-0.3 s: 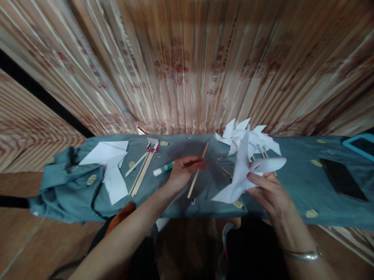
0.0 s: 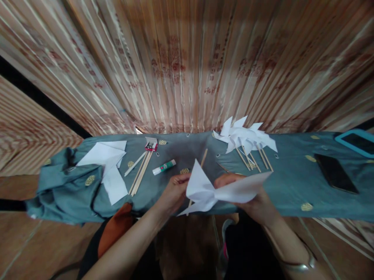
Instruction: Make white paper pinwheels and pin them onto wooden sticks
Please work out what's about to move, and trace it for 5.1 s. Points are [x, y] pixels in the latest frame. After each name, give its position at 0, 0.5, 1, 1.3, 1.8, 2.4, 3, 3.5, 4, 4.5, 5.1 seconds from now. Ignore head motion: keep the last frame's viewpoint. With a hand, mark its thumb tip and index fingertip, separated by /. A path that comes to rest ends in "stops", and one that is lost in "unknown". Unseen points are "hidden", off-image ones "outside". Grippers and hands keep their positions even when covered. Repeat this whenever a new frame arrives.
white paper pinwheel: [214, 192] [205, 188] [203, 188] [203, 188] [204, 189] [208, 174] [190, 190] [191, 196] stops
thin wooden stick: [198, 177] [202, 185] [200, 184] [199, 183] [200, 183] [191, 203] [181, 260] [182, 243] [182, 233] stops
left hand: [200, 182]/[199, 178] [201, 192]/[202, 187] [200, 192]/[201, 187] [201, 194]/[200, 187] [200, 195]/[199, 186] [200, 202]/[199, 191] [194, 224]/[188, 212] [197, 225]/[195, 220] [197, 221]/[196, 219] stops
right hand: [222, 195]/[218, 188] [214, 190]/[212, 183] [212, 189]/[212, 182] [213, 190]/[212, 184] [214, 189]/[213, 185] [211, 175]/[211, 173] [189, 191]/[190, 187] [193, 197]/[196, 193] [193, 196]/[198, 190] stops

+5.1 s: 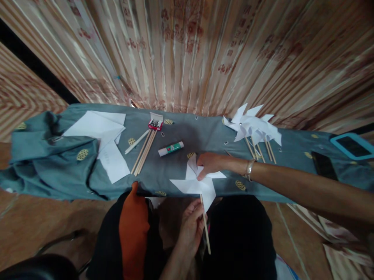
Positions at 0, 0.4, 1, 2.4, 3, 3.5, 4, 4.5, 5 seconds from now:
thin wooden stick: [204, 215] [205, 215] [199, 215] [204, 215] [208, 212] [212, 210] [211, 210] [210, 215] [212, 217]
left hand: [208, 204]/[204, 201] [206, 205]/[205, 204] [204, 204]/[202, 205] [204, 205]/[203, 199] [206, 205]/[209, 203] [211, 204]/[212, 205] [211, 204]/[211, 205] [212, 209]/[211, 204] [216, 213]/[212, 202]
right hand: [199, 180]/[204, 174] [199, 180]/[205, 174] [199, 180]/[202, 175] [198, 180]/[201, 175] [199, 180]/[199, 176] [197, 180]/[200, 176] [198, 180]/[201, 176] [197, 181]/[206, 176] [221, 156]/[220, 151]

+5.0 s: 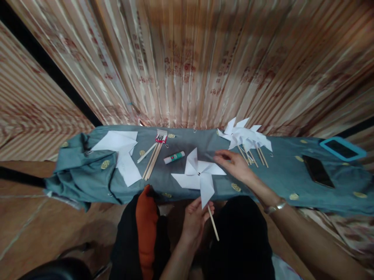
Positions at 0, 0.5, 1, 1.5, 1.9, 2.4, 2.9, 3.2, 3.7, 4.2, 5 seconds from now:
white paper pinwheel: [199, 173] [197, 136] [199, 124] [196, 126] [206, 134] [205, 135] [200, 132] [201, 132] [204, 134] [205, 138] [198, 132]
thin wooden stick: [209, 207] [205, 168] [204, 151] [201, 151] [203, 158] [200, 159] [197, 156] [197, 156] [198, 158] [199, 161] [194, 156]
left hand: [210, 202]/[209, 197] [208, 162]/[205, 158] [208, 151]/[204, 150] [205, 154]/[202, 152] [205, 162]/[203, 159] [202, 163]/[200, 161] [199, 161]/[198, 158] [200, 161]/[199, 159] [200, 163]/[200, 162] [199, 166]/[200, 164] [196, 161]/[195, 159]
right hand: [213, 159]/[214, 157] [206, 179]/[204, 183] [201, 162]/[200, 166] [201, 161]/[200, 165] [233, 141]/[229, 140] [224, 145]/[222, 146] [212, 150]/[211, 154] [207, 153]/[207, 156] [203, 156]/[203, 160] [227, 144]/[226, 142] [210, 151]/[208, 154]

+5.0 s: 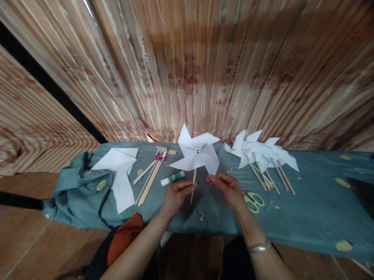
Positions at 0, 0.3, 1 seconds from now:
right hand: [211, 176]/[209, 179] [216, 174]/[215, 179] [204, 182]/[203, 184]

